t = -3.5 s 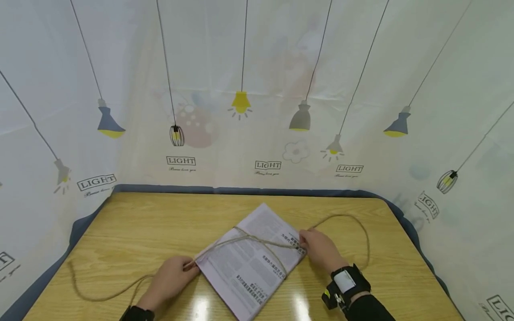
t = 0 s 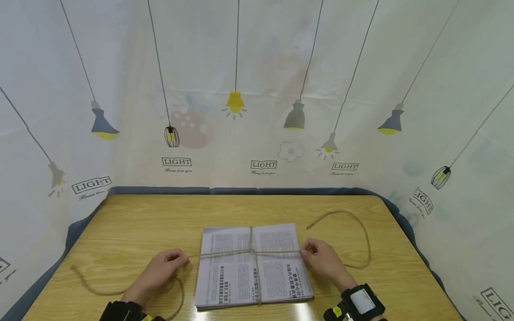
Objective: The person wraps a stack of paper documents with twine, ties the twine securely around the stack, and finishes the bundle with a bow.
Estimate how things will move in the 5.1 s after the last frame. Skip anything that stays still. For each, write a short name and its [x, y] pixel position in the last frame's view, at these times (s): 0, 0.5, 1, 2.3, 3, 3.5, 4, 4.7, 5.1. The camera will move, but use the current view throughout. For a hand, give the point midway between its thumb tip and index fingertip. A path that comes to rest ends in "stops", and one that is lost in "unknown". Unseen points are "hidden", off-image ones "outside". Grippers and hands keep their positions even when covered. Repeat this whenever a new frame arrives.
stack of printed papers: [254, 265] [254, 273] [254, 275] [255, 275] [254, 274] [256, 274] [258, 275] stops
length of brown twine: [252, 251] [253, 261] [252, 262] [254, 261] [254, 259] [256, 260] [258, 262] [264, 265] [263, 260]
left hand: [193, 254] [193, 254] [191, 268] [199, 271] [204, 269] [205, 269] [208, 268] [215, 262] [214, 256]

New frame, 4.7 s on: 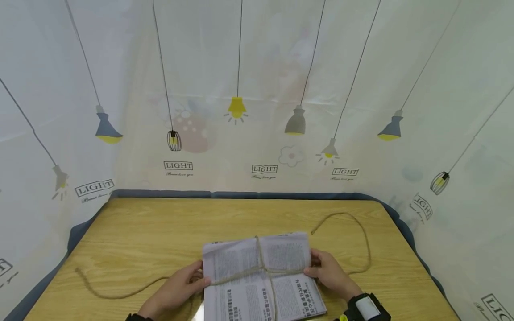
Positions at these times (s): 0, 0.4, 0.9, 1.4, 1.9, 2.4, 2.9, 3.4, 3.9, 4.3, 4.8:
stack of printed papers: [262, 277] [262, 276] [260, 259] [262, 240] [260, 258] [259, 270] stops
length of brown twine: [264, 268] [263, 264] [266, 254] [263, 238] [262, 257] [259, 267] stops
left hand: [216, 265] [215, 259] [214, 243] [207, 232] [212, 249] [214, 264] [208, 267] [190, 262] [165, 255] [150, 254] [140, 251]
right hand: [300, 256] [299, 256] [305, 246] [308, 236] [308, 248] [306, 258] [308, 259] [328, 256] [340, 258] [346, 259] [342, 248]

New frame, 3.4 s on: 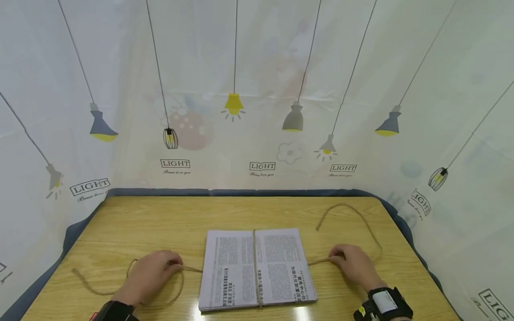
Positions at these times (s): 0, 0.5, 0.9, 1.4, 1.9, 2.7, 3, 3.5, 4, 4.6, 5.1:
length of brown twine: [257, 266] [257, 265] [257, 265] [257, 265] [257, 265] [256, 265] [256, 265] [256, 263] [255, 260] [256, 256] [256, 254]
left hand: [188, 261] [162, 254] [148, 253] [137, 250] [129, 279] unknown
right hand: [327, 253] [339, 254] [344, 256] [340, 245] [337, 243] [334, 244] [331, 245] [318, 242] [281, 238] [258, 218] [261, 221]

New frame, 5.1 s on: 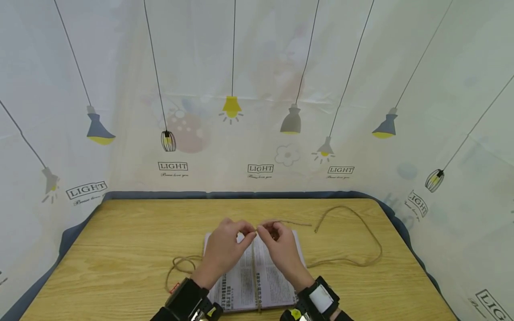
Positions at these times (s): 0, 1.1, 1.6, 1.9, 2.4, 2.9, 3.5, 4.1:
left hand: [256, 230] [235, 232] [207, 236] [210, 245] [213, 236] [241, 246] [247, 246] [248, 257]
right hand: [259, 223] [310, 200] [354, 201] [359, 204] [359, 209] [337, 227] [301, 244] [329, 232]

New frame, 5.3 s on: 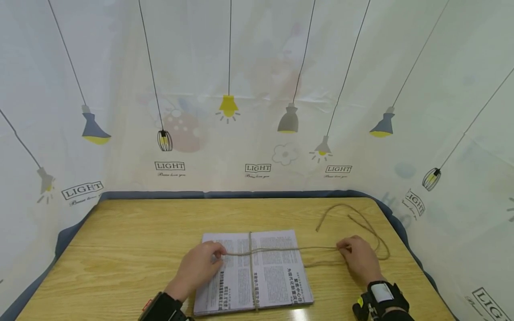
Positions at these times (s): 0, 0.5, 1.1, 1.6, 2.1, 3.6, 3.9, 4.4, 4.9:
length of brown twine: [251, 252] [251, 253] [252, 252] [251, 251] [251, 251] [265, 251] [270, 250] [252, 252] [251, 253]
left hand: [227, 254] [227, 252] [257, 260] [284, 267] [277, 269] [279, 234] [283, 242] [253, 225] [231, 219]
right hand: [336, 243] [350, 248] [344, 240] [367, 227] [366, 215] [317, 204] [316, 202] [325, 201] [314, 213]

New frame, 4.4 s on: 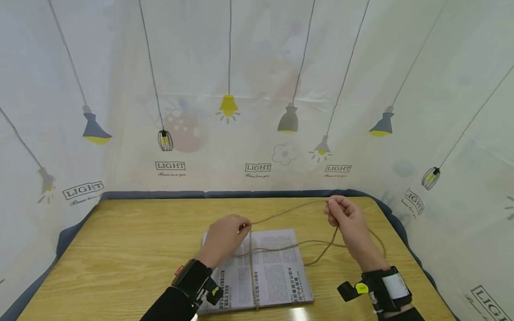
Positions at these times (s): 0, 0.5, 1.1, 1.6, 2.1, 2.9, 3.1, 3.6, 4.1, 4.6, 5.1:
left hand: [253, 225] [231, 218] [228, 217] [230, 219] [232, 223] [227, 228] [228, 231] [233, 238] [241, 244] [243, 246] [250, 247]
right hand: [325, 200] [314, 212] [299, 225] [290, 229] [252, 279] [250, 274] [250, 274] [250, 272] [255, 266] [261, 266] [265, 262]

